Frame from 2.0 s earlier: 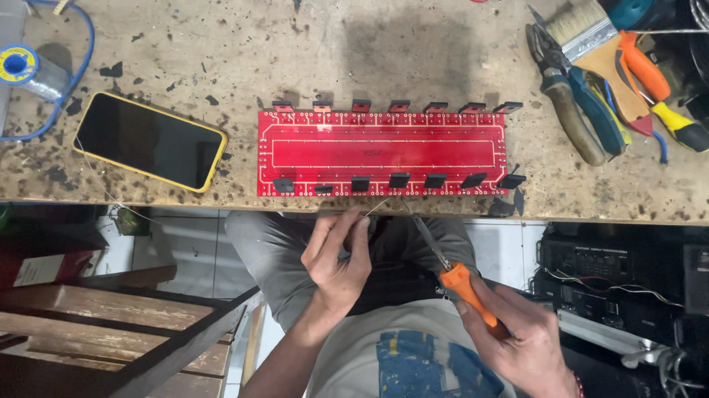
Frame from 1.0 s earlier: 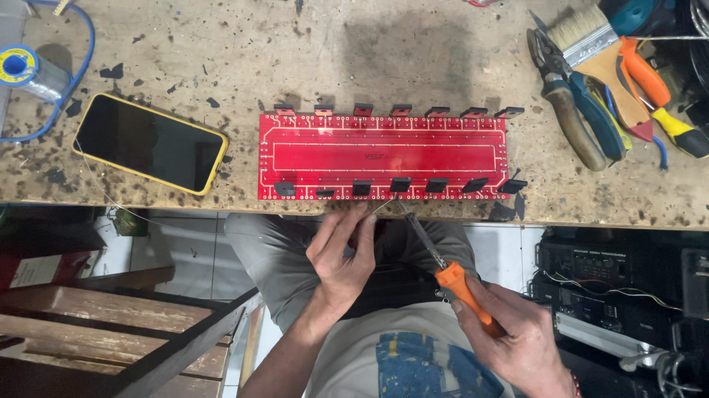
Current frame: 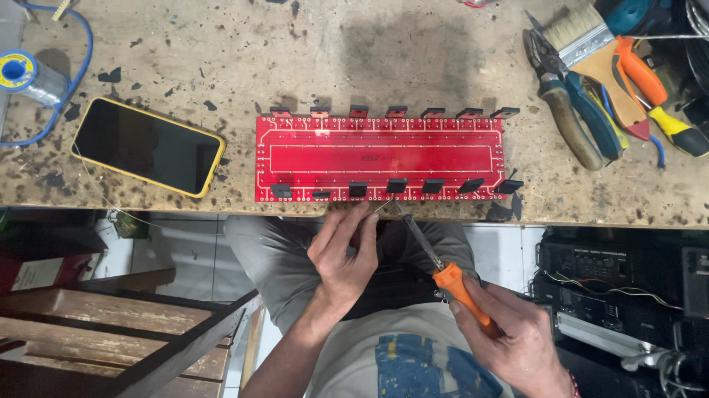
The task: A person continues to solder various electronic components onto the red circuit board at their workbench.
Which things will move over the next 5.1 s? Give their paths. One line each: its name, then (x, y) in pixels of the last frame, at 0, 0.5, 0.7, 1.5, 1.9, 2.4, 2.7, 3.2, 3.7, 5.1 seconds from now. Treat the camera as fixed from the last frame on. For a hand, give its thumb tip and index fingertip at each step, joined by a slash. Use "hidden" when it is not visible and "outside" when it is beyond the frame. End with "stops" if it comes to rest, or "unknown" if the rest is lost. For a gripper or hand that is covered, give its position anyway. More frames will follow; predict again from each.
orange-handled soldering iron: (449, 277) (448, 278) (449, 277) (451, 279) (449, 277) (449, 276) (462, 280) (451, 280) (547, 271) (542, 279)
piece of thin solder wire: (379, 209) (382, 208) (384, 207) (383, 206) (385, 205) (386, 203) (351, 209) hidden hidden hidden
left hand: (372, 213)/(366, 205) (376, 210)/(370, 203) (379, 208)/(372, 202) (379, 207)/(373, 201) (379, 206)/(374, 199) (381, 205)/(374, 199) (342, 217)/(347, 206) (352, 231)/(355, 236) (365, 257)/(367, 249) (518, 184)/(511, 188)
right hand: (458, 308)/(462, 278) (457, 308)/(463, 278) (458, 308)/(463, 277) (459, 309)/(465, 284) (459, 308)/(463, 279) (458, 306)/(462, 280) (468, 313)/(480, 283) (457, 314)/(470, 289) (540, 302)/(564, 281) (549, 311)/(558, 281)

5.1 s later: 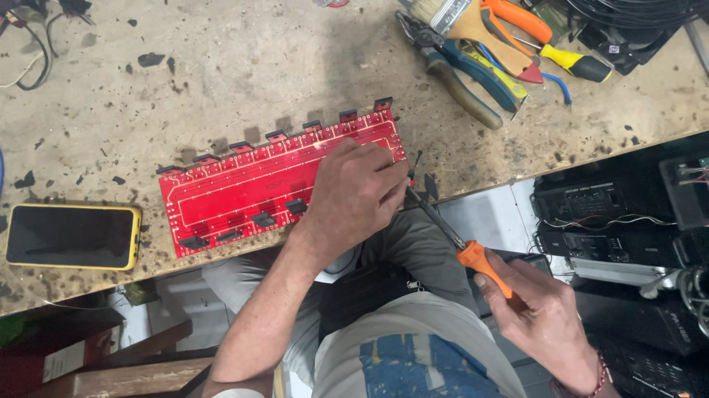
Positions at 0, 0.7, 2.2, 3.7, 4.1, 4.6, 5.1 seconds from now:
orange-handled soldering iron: (471, 254) (472, 254) (479, 259) (468, 265) (444, 259) stops
left hand: (405, 174)/(396, 181) (406, 177)/(399, 181) (408, 179)/(398, 184) (365, 198)/(362, 170) (363, 192)/(365, 180) stops
right hand: (485, 284)/(484, 253) (484, 285)/(485, 255) (491, 292)/(493, 260) (484, 298)/(485, 269) (460, 287)/(455, 257) stops

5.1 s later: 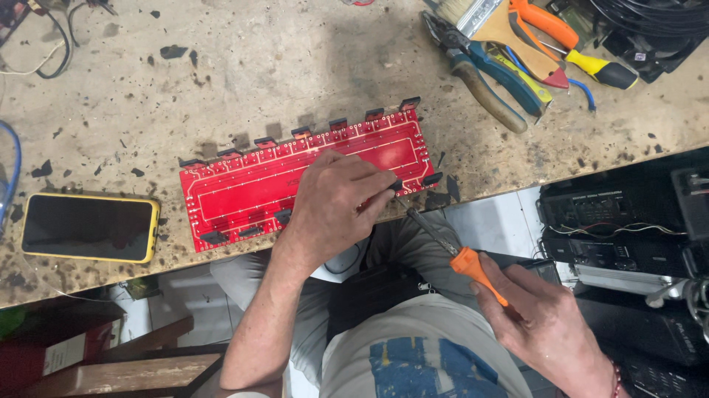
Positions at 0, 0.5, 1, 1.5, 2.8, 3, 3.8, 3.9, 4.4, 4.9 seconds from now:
orange-handled soldering iron: (465, 261) (464, 262) (463, 261) (465, 263) (514, 254) (510, 256) (437, 268) (436, 268) (432, 267) (430, 270)
left hand: (391, 189)/(393, 183) (391, 191)/(395, 184) (392, 191)/(395, 186) (392, 190)/(394, 184) (391, 190)/(395, 186) (390, 191)/(394, 186) (353, 199)/(354, 187) stops
right hand: (480, 290)/(478, 260) (480, 292)/(478, 261) (478, 290)/(478, 259) (487, 287)/(481, 272) (520, 286)/(536, 257) (519, 287)/(531, 261) (452, 294)/(450, 270) (450, 294)/(448, 270) (451, 293)/(443, 265) (449, 299)/(442, 270)

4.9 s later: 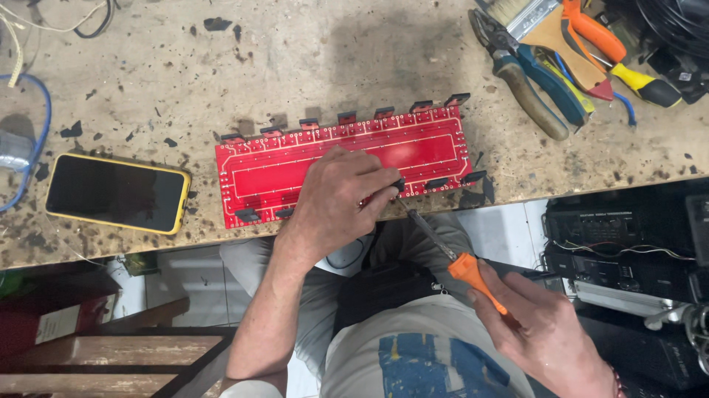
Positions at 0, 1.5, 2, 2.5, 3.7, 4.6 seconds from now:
orange-handled soldering iron: (463, 268) (464, 267) (475, 278) (477, 281) (430, 268) (431, 269)
left hand: (395, 189)/(396, 181) (402, 192)/(396, 192) (402, 190)/(395, 191) (399, 191)/(397, 187) (352, 197)/(354, 187) (356, 198)/(355, 193)
right hand: (480, 298)/(476, 268) (478, 296)/(476, 265) (486, 307)/(490, 281) (490, 313)/(489, 285) (445, 300)/(443, 272) (448, 298)/(444, 272)

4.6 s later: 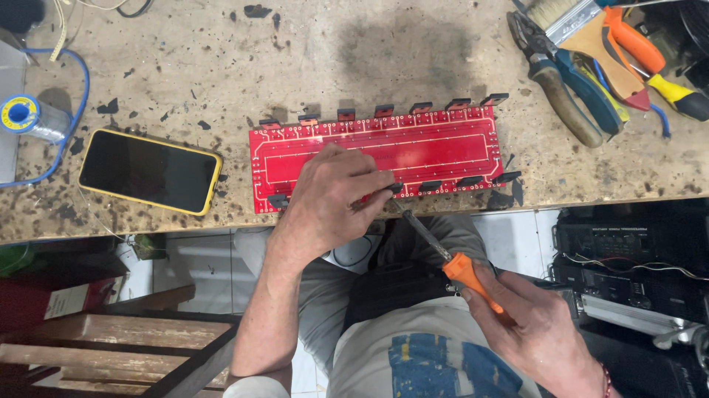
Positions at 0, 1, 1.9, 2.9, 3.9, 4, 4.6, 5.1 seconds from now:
orange-handled soldering iron: (459, 266) (458, 266) (458, 266) (485, 280) (435, 274) (435, 275) (441, 283) (442, 282)
left hand: (393, 189)/(392, 184) (390, 191)/(385, 196) (391, 189)/(388, 193) (394, 195)/(392, 186) (346, 197)/(351, 183) (339, 196)/(342, 178) (346, 194)/(359, 185) (347, 190)/(357, 178)
right hand: (474, 296)/(473, 270) (473, 296)/(472, 268) (470, 296)/(472, 268) (496, 312)/(503, 284) (446, 302)/(449, 275) (446, 304)/(447, 275) (452, 312)/(454, 283) (455, 311)/(456, 281)

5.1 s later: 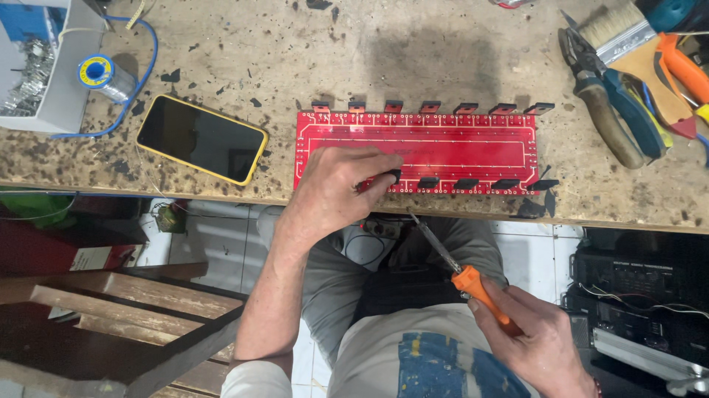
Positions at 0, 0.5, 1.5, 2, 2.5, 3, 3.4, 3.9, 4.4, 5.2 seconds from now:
left hand: (390, 175)/(402, 164) (390, 172)/(400, 159) (349, 187)/(356, 176) (348, 180)/(356, 169) (352, 179)/(357, 163) (307, 185)/(321, 167) (316, 180)/(315, 167) (312, 177)/(316, 163) (315, 178)/(318, 164) (288, 240)/(288, 238)
right hand: (476, 309)/(481, 280) (476, 308)/(480, 285) (472, 311)/(477, 285) (472, 310)/(478, 285) (473, 310)/(477, 288) (467, 310)/(473, 287) stops

